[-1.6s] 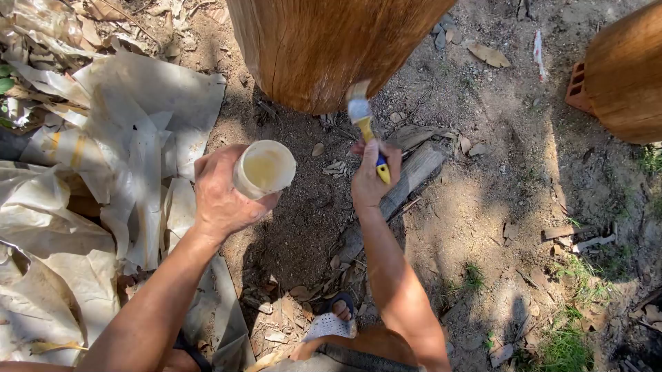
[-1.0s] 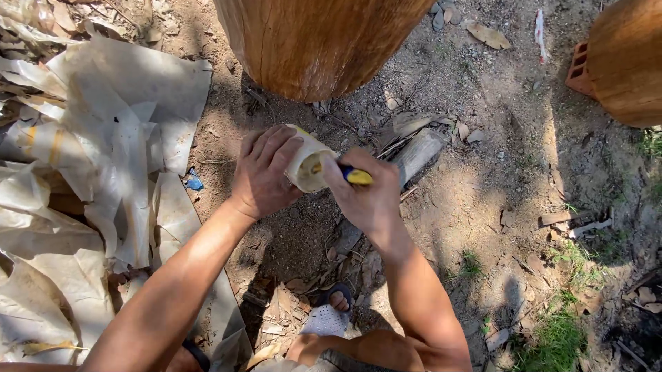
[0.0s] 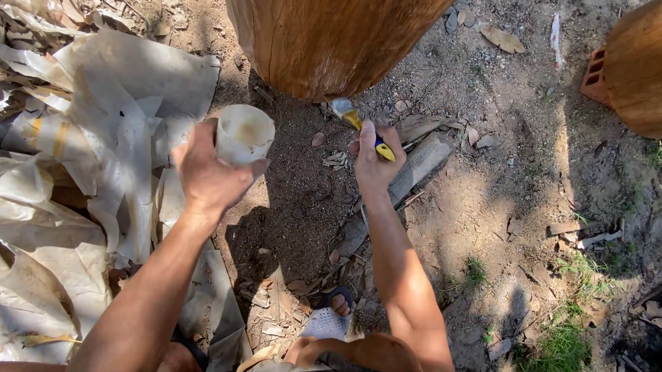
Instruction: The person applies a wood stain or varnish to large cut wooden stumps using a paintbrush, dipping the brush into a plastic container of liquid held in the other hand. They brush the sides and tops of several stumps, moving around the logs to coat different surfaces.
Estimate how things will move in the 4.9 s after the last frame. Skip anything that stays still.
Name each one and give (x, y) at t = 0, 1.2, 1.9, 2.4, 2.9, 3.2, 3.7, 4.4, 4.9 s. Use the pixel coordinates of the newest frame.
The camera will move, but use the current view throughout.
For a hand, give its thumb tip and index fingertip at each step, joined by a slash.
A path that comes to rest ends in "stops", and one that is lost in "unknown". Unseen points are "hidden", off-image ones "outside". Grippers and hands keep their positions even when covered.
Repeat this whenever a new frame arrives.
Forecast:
cut-off white plastic container: (244, 135) (229, 161) (232, 166) (230, 168) (229, 168) (236, 172) (230, 171) (209, 170) (198, 163)
yellow and blue handled paintbrush: (359, 126) (323, 150) (328, 130) (310, 145) (395, 129) (399, 105) (347, 146) (301, 145) (302, 133)
left hand: (264, 164)/(219, 120) (248, 183)/(215, 149) (247, 185)/(219, 154) (252, 189)/(217, 155) (250, 191)/(218, 156) (253, 196)/(218, 158) (248, 195)/(211, 159) (235, 190)/(188, 156) (221, 183)/(176, 150)
right hand: (368, 125)/(366, 135) (318, 170)/(321, 164) (326, 152)/(326, 145) (309, 169)/(312, 162) (408, 151)/(410, 143) (415, 126)/(414, 114) (360, 162)/(359, 155) (301, 162)/(300, 153) (302, 156)/(293, 144)

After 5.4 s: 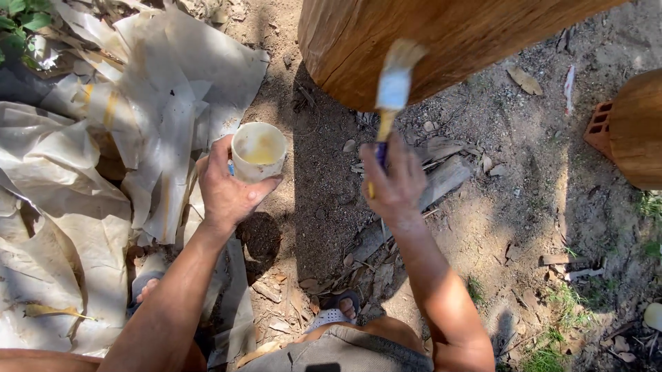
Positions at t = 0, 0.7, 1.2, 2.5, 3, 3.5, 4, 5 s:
cut-off white plastic container: (259, 152) (268, 154) (272, 140) (278, 146) (276, 147) (273, 140) (280, 116) hidden
yellow and blue handled paintbrush: (387, 116) (424, 124) (454, 140) (411, 152) (396, 154) (429, 146) outside hidden
left hand: (282, 175)/(243, 134) (290, 178)/(255, 138) (293, 163)/(258, 120) (300, 172)/(267, 133) (297, 172)/(265, 132) (292, 168)/(256, 125) (309, 142)/(261, 95) unknown
right hand: (370, 156)/(367, 143) (409, 154)/(405, 147) (441, 173)/(440, 161) (403, 163)/(405, 158) (390, 167)/(393, 161) (434, 148)/(436, 146) outside unknown

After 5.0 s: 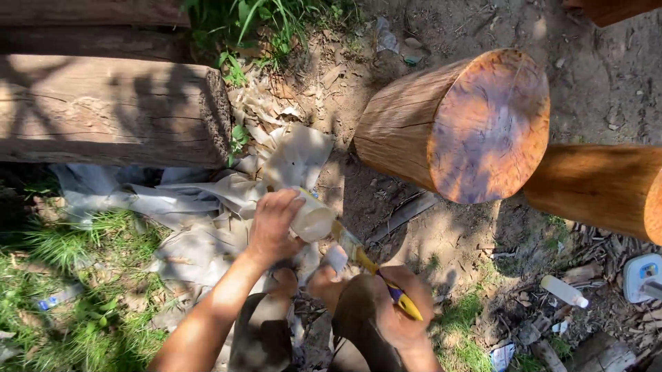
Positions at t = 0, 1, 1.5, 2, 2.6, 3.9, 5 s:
cut-off white plastic container: (310, 216) (398, 47) (396, 53) (407, 57) (422, 32) outside outside
yellow and blue handled paintbrush: (370, 269) (437, 49) (386, 58) (378, 134) (372, 95) (384, 122) (435, 38)
left hand: (306, 234)/(302, 199) (370, 54)/(414, 33) (377, 50)/(413, 46) (392, 63)/(421, 46) (399, 52)/(431, 25) outside outside
right hand: (379, 278)/(388, 269) (430, 51)/(440, 42) (375, 62)/(391, 54) (362, 117)/(369, 128) (351, 88)/(363, 89) (374, 113)/(376, 113) (421, 35)/(425, 33)

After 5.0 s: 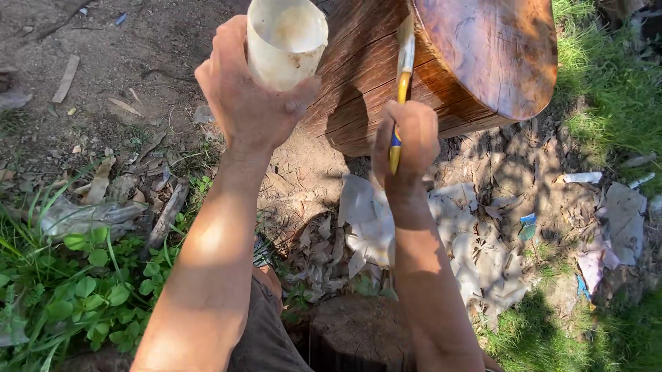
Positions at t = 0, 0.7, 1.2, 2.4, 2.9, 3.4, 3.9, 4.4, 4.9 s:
cut-off white plastic container: (287, 41) (341, 95) (392, 175) (286, 104) (301, 108) (320, 113) (344, 119) (357, 124) (362, 121)
yellow and blue handled paintbrush: (402, 91) (402, 122) (436, 206) (461, 176) (451, 169) (369, 192) (476, 196) (418, 181) (386, 176)
left hand: (321, 75)/(260, 30) (332, 124)/(330, 66) (370, 190)/(398, 152) (288, 137)/(286, 107) unknown
right hand: (386, 110)/(391, 106) (403, 125)/(407, 123) (420, 207)/(423, 200) (468, 197)/(469, 191) (456, 174)/(453, 171) (375, 197)/(373, 193) (476, 228)/(473, 221) (424, 191)/(424, 187) (386, 189)/(384, 185)

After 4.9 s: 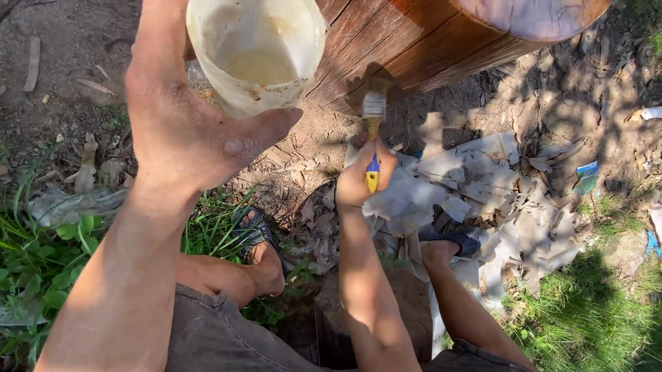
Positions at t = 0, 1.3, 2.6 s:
cut-off white plastic container: (257, 54) (336, 101) (445, 122)
yellow and blue handled paintbrush: (373, 130) (489, 150) (544, 136)
left hand: (290, 109)/(221, 8) (350, 139)/(328, 70) (436, 155)/(446, 97)
right hand: (373, 146)/(372, 141) (484, 187)/(488, 180) (562, 154)/(558, 150)

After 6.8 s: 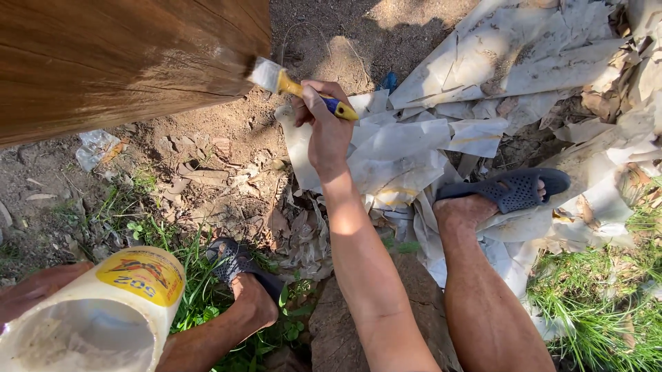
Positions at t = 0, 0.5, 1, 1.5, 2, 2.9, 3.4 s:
cut-off white plastic container: hidden hidden (122, 320) outside (118, 261) (42, 232) outside
yellow and blue handled paintbrush: (298, 89) (299, 113) (291, 110) (280, 118) outside (71, 365) outside
right hand: (306, 91)/(303, 87) (311, 121)/(308, 116) (320, 131)/(312, 127) (287, 121)/(288, 117) outside outside outside

